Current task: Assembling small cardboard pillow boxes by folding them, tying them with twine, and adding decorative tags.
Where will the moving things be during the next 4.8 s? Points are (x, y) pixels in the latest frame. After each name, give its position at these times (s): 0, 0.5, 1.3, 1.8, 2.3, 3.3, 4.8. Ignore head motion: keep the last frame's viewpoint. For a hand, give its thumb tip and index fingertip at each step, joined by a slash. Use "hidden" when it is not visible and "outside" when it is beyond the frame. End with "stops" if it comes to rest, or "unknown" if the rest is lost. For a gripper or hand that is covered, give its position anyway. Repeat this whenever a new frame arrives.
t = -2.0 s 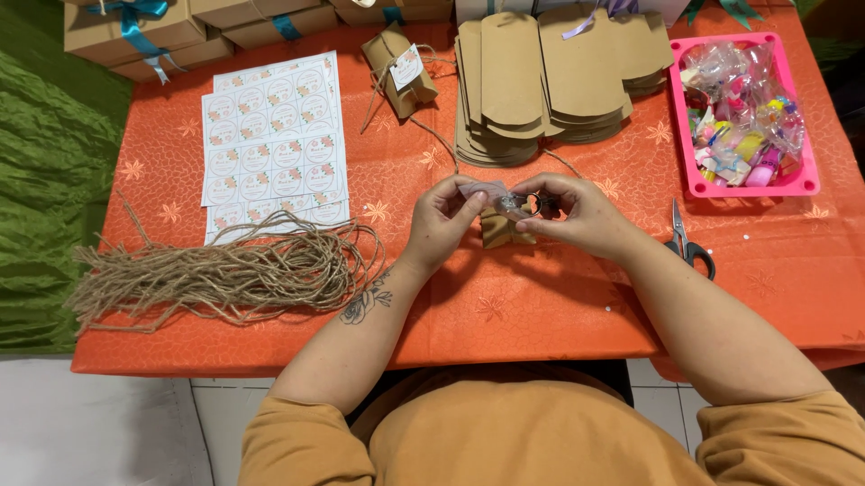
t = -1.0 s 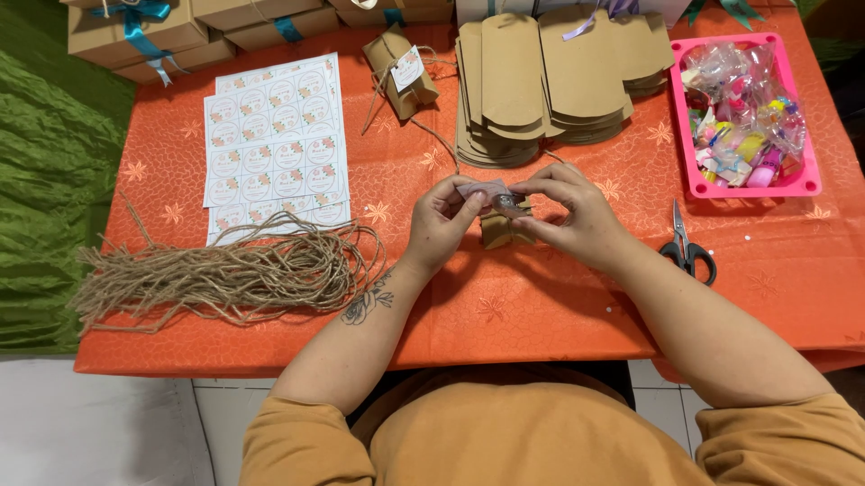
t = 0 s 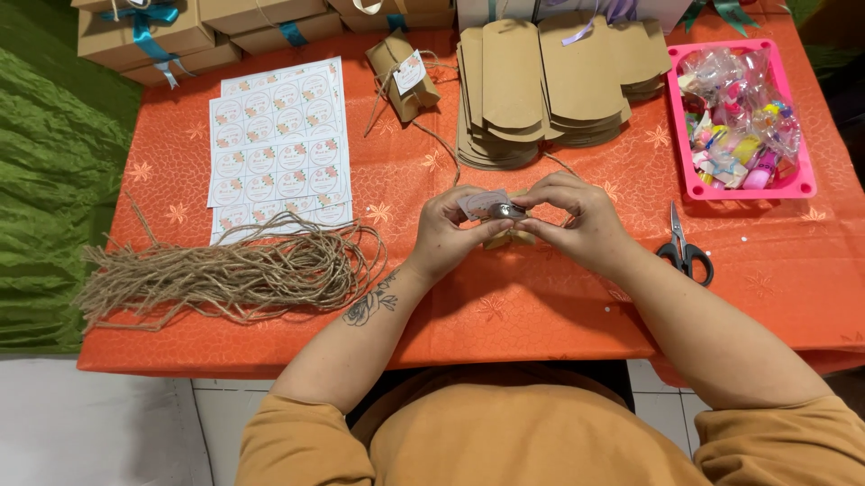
white floral gift tag: (482, 203) (482, 192) (475, 193) (494, 211) (496, 225) (502, 232) (517, 230)
small metal hole punch: (508, 211) (512, 204) (605, 149) (622, 168) stops
left hand: (511, 221)/(500, 202) (509, 215)/(494, 168) (484, 199)/(477, 173) (496, 204)/(492, 182) (504, 212)/(499, 197) (506, 217)/(500, 206) (509, 220)/(507, 221)
right hand: (517, 222)/(517, 204) (516, 215)/(514, 196) (597, 167)/(608, 146) (533, 195)/(528, 183) (513, 214)/(508, 201) (512, 215)/(509, 208) (531, 195)/(531, 191)

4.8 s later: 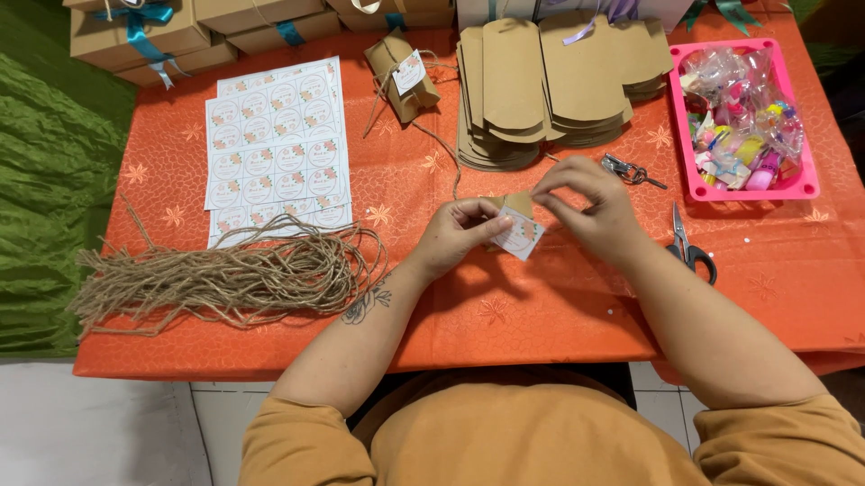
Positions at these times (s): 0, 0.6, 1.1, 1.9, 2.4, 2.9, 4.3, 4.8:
white floral gift tag: (519, 234) (473, 178) (493, 191) (515, 220) (514, 219) (519, 220) (518, 219) (516, 233)
length of jute twine: (516, 221) (516, 221) (510, 222) (530, 204) (532, 204) (515, 201) stops
left hand: (511, 224)/(508, 224) (463, 180)/(461, 177) (480, 192)/(480, 185) (500, 211)/(506, 189) (500, 210)/(506, 190) (502, 214)/(506, 192) (502, 213)/(506, 193) (506, 218)/(511, 209)
right hand: (534, 198)/(534, 194) (621, 183)/(611, 171) (562, 164)/(562, 162) (527, 197)/(525, 194) (528, 204)/(521, 201) (521, 209)/(519, 202) (527, 204)/(511, 203) (517, 218)/(515, 199)

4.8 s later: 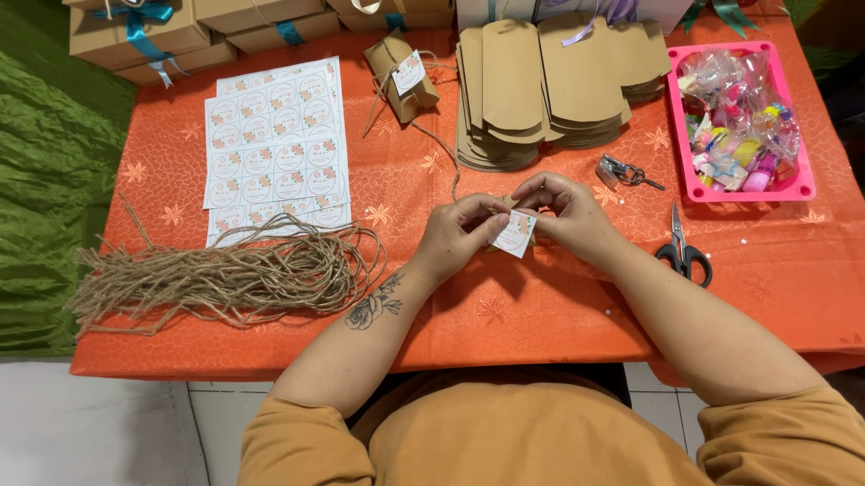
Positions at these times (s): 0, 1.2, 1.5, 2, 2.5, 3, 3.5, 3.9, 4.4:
white floral gift tag: (515, 232) (525, 201) (531, 206) (546, 205) (546, 208) (546, 218) (548, 211) stops
left hand: (505, 217)/(510, 209) (494, 201)/(491, 203) (482, 194)/(479, 195) (453, 174)/(452, 177) (428, 166)/(428, 170) (424, 162)/(423, 164) (441, 165)/(433, 150) (468, 196)/(451, 187) (500, 206)/(496, 200)
right hand: (516, 218)/(514, 198) (529, 194)/(534, 171) (537, 198)/(538, 173) (552, 199)/(550, 177) (548, 207)/(545, 182) (546, 211)/(543, 186) (510, 193)/(508, 189) (520, 184)/(516, 180) (510, 202)/(508, 199)

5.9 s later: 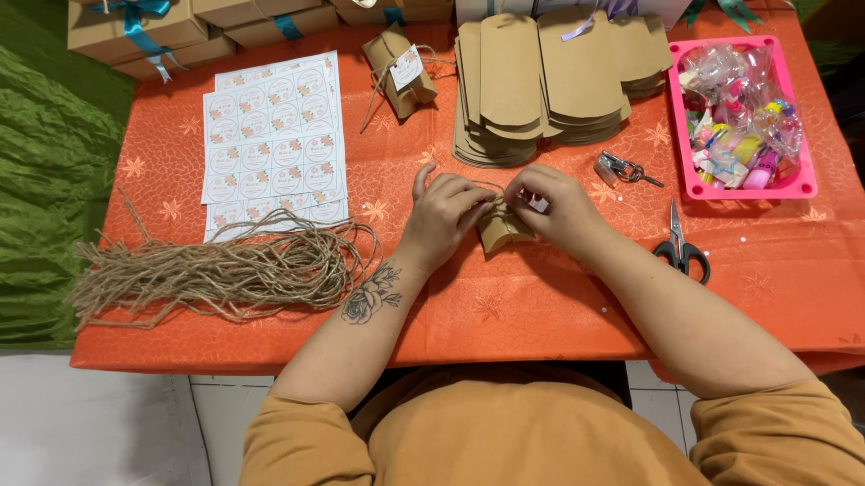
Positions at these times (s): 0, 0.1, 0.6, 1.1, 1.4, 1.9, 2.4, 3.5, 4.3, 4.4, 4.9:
length of jute twine: (500, 205) (500, 205) (498, 203) (504, 208) (507, 211) (510, 212) (508, 213) (511, 213) (515, 220) (515, 220) (512, 210)
left hand: (490, 202)/(490, 196) (490, 203)/(491, 199) (489, 200)/(491, 192) (489, 201)/(494, 193) (498, 216)/(496, 192) (498, 229)/(494, 205) (498, 231)/(495, 208) (495, 214)/(491, 209) (513, 242)/(507, 204) (515, 244)/(510, 203) (510, 234)/(501, 205)
right hand: (511, 201)/(508, 199) (514, 199)/(507, 201) (505, 202)/(511, 201) (514, 187)/(518, 190) (528, 183)/(531, 187) (549, 200)/(556, 207) (528, 213)/(525, 198) (525, 243)/(524, 187) (541, 217)/(524, 193) (541, 219)/(525, 192) (549, 205)/(562, 208)

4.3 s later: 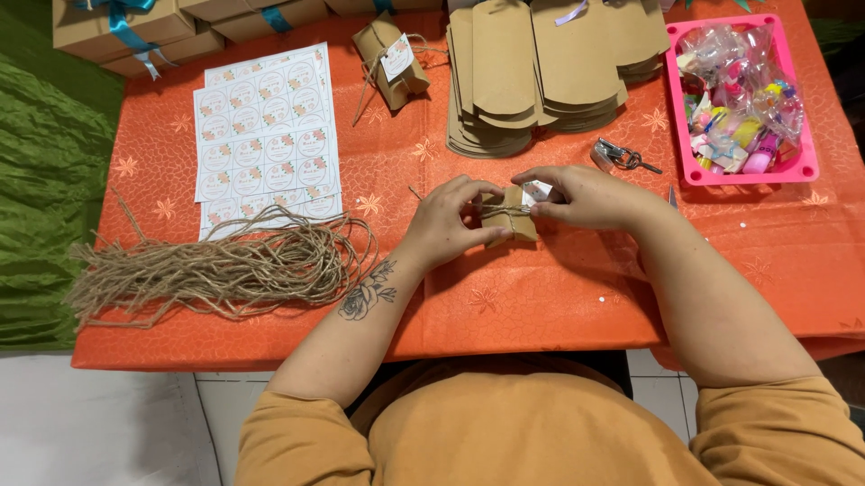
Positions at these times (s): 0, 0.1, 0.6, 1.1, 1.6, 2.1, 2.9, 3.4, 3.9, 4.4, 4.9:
white floral gift tag: (537, 193) (537, 194) (530, 181) (498, 175) stops
length of jute twine: (508, 211) (509, 211) (506, 200) (502, 195) (493, 203) (498, 197) (496, 201) (501, 200) (493, 200) (497, 199) (502, 203)
left hand: (507, 233)/(501, 195) (509, 236)/(503, 194) (504, 226)/(494, 196) (506, 227)/(494, 196) (489, 197)/(493, 185) (493, 200)/(493, 191) (498, 211)/(484, 209) (498, 208)/(498, 199) (490, 199)/(492, 196) (493, 205)/(495, 195) (496, 209)/(496, 197)
right hand: (535, 208)/(518, 183) (536, 209)/(519, 182) (543, 194)/(556, 197) (513, 185)/(499, 184) (494, 214)/(488, 207) (505, 195)/(499, 202) (502, 196)/(500, 195) (510, 196)/(505, 181) (504, 204)/(500, 196) (503, 198)/(509, 194) (513, 204)/(520, 199)

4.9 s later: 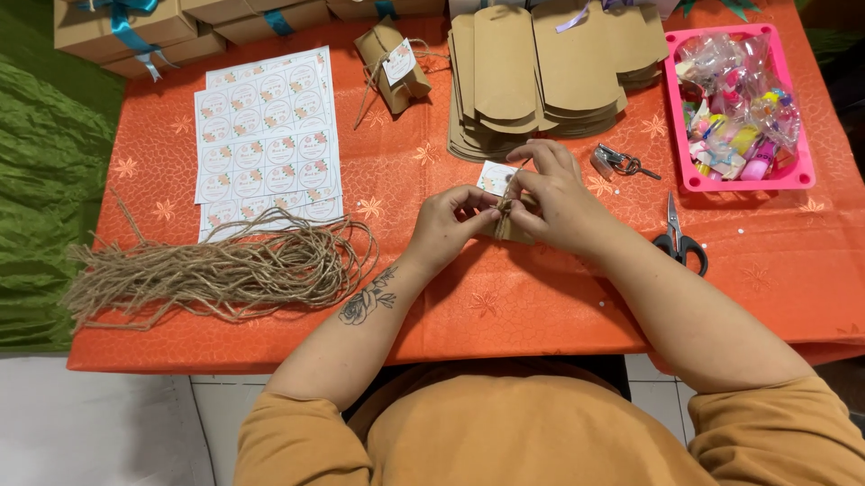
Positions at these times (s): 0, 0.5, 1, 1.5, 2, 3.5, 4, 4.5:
white floral gift tag: (496, 178) (496, 178) (496, 178) (496, 178) (496, 178) (527, 198) (517, 211) (516, 219)
small kraft pillow box: (507, 219) (502, 217) (492, 217) (487, 218) (488, 219) (490, 181) (482, 189) (489, 191)
length of jute twine: (503, 207) (499, 209) (492, 210) (490, 213) (490, 212) (498, 173) (487, 183) (491, 185)
left hand: (498, 212)/(498, 200) (482, 204)/(482, 191) (468, 193)/(472, 180) (462, 188)/(460, 171) (465, 189)/(468, 186) (467, 199)/(447, 143) (479, 199)/(470, 160) (479, 194)/(472, 162)
right hand: (514, 208)/(521, 203) (523, 215)/(535, 210) (518, 224)/(532, 221) (512, 232)/(526, 227) (513, 234)/(530, 229) (515, 194)/(511, 160) (504, 190)/(504, 160) (507, 184)/(506, 154)

